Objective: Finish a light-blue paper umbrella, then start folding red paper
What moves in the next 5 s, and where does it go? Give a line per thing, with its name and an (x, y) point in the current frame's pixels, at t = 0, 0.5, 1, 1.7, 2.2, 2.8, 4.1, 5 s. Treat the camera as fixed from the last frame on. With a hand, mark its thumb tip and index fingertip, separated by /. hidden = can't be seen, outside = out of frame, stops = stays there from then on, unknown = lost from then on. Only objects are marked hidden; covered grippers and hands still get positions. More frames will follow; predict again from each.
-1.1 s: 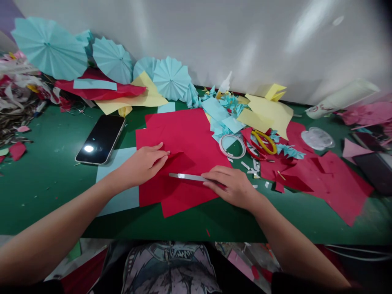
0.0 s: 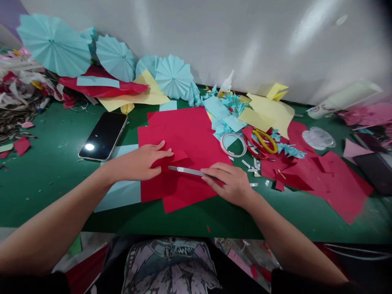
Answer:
silver craft knife: (188, 171) (198, 170) (198, 171) (199, 171) (199, 171) (199, 172) (199, 169) (197, 162)
left hand: (161, 167)/(175, 154) (165, 171)/(174, 154) (181, 153)/(181, 150) (187, 156)/(176, 133) (192, 157)/(176, 134) (185, 155)/(176, 131) (184, 155)/(175, 132) unknown
right hand: (205, 177)/(200, 172) (208, 176)/(199, 167) (209, 181)/(195, 169) (210, 182)/(197, 170) (210, 182)/(199, 173) (209, 182)/(198, 174) (209, 178)/(199, 170) (206, 171)/(196, 164)

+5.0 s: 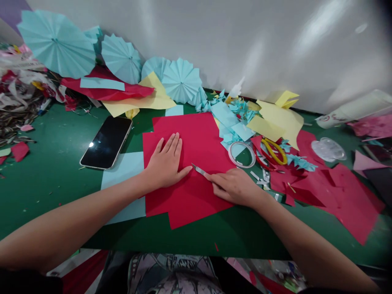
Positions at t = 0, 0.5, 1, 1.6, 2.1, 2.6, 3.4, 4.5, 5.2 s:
silver craft knife: (204, 173) (202, 168) (197, 161) (193, 154) (189, 148) (185, 141) (197, 127) (208, 134) (208, 134)
red paper folded into a triangle: hidden hidden (175, 167) (175, 167) (175, 167) (175, 167) (178, 170) (182, 177) (187, 182)
red paper strip: hidden hidden hidden hidden hidden hidden hidden (203, 173) (225, 138)
right hand: (214, 183)/(204, 174) (210, 177)/(200, 168) (206, 171)/(195, 161) (202, 162)/(194, 155) (198, 156)/(194, 150) (194, 148)/(189, 142) (198, 135)/(199, 129) (191, 155)/(191, 151) (250, 127)/(249, 118)

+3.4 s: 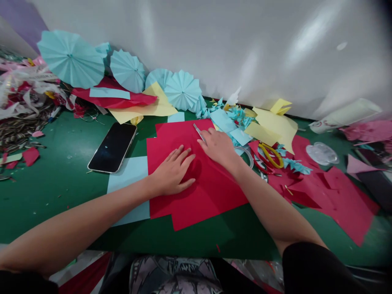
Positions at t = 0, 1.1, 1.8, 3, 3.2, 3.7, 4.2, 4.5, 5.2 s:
silver craft knife: (200, 133) (209, 143) stops
red paper folded into a triangle: (181, 173) (184, 180) (189, 185) (175, 175) (175, 174) (196, 196) (191, 168) (191, 159) (199, 165)
red paper strip: hidden (205, 176) (224, 143) (248, 146) stops
left hand: (194, 179)/(194, 156) (198, 192)/(181, 172) (190, 167)/(183, 169) (192, 192)/(197, 201) (189, 191)/(198, 198) (186, 152)/(201, 176) (183, 152)/(185, 155) (177, 144)/(182, 145) (154, 126)/(185, 140)
right hand: (199, 140)/(200, 134) (192, 159)/(193, 156) (247, 133)/(246, 124) (209, 181)/(207, 161) (210, 181)/(206, 165) (219, 171)/(215, 173) (224, 163)/(216, 165) (222, 167)/(210, 160) (208, 183)/(191, 178)

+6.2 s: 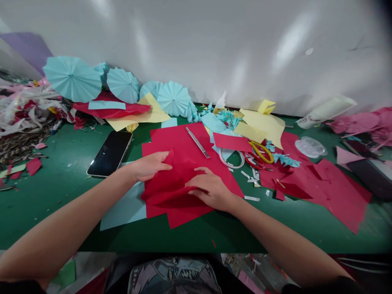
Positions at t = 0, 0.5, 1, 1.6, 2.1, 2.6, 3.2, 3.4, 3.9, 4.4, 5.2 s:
red paper folded into a triangle: (171, 183) (179, 196) (182, 194) (187, 173) (193, 169) (202, 159) stops
left hand: (177, 168)/(183, 157) (180, 184)/(190, 179) (195, 185)/(201, 189) (182, 158)/(182, 166) (186, 161)/(185, 173) (186, 162)/(184, 166) (188, 168)/(187, 171) (188, 168)/(187, 172) (186, 167)/(187, 171) (184, 163)/(186, 169) (188, 168)/(186, 171)
right hand: (189, 192)/(187, 191) (191, 179)/(198, 182) (190, 178)/(200, 183) (206, 165)/(221, 153) (195, 172)/(194, 162) (203, 163)/(204, 154) (207, 159)/(205, 153) (208, 157)/(204, 154) (208, 157)/(207, 151) stops

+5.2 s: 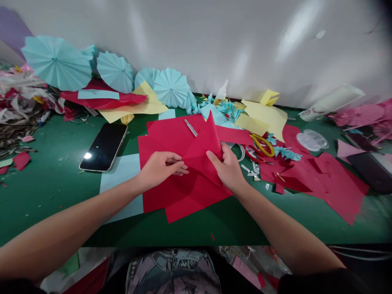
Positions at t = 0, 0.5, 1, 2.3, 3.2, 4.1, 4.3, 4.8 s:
red paper folded into a triangle: (203, 151) (203, 152) (198, 151) (198, 156) (196, 163) (191, 172) (193, 178) (190, 184)
left hand: (186, 162)/(185, 165) (185, 159)/(184, 165) (179, 151)/(176, 157) (182, 159)/(177, 160) (180, 167)/(170, 174) (185, 165)/(172, 172) (186, 169)/(172, 174) (186, 172)/(173, 178)
right hand: (208, 151)/(209, 144) (207, 151)/(207, 143) (207, 151)/(205, 150) (208, 151)/(206, 155) (203, 156)/(205, 163) (199, 161)/(197, 165) (196, 164)/(196, 164) (198, 163)/(197, 159)

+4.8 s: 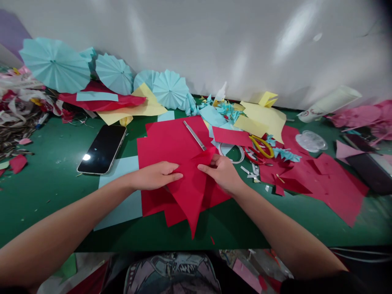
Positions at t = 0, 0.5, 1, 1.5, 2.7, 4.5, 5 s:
red paper folded into a triangle: (190, 186) (188, 189) (187, 189) (187, 187) (190, 184) (167, 127) (184, 144)
left hand: (186, 174)/(172, 180) (186, 177)/(173, 185) (184, 177)/(170, 184) (182, 176)/(169, 183) (189, 166)/(182, 167) (168, 118)/(163, 125) (183, 131)/(182, 145)
right hand: (197, 165)/(197, 161) (202, 157)/(201, 158) (209, 151)/(208, 154) (208, 152)/(208, 150) (193, 172)/(210, 179) (194, 174)/(196, 180) (207, 160)/(201, 154)

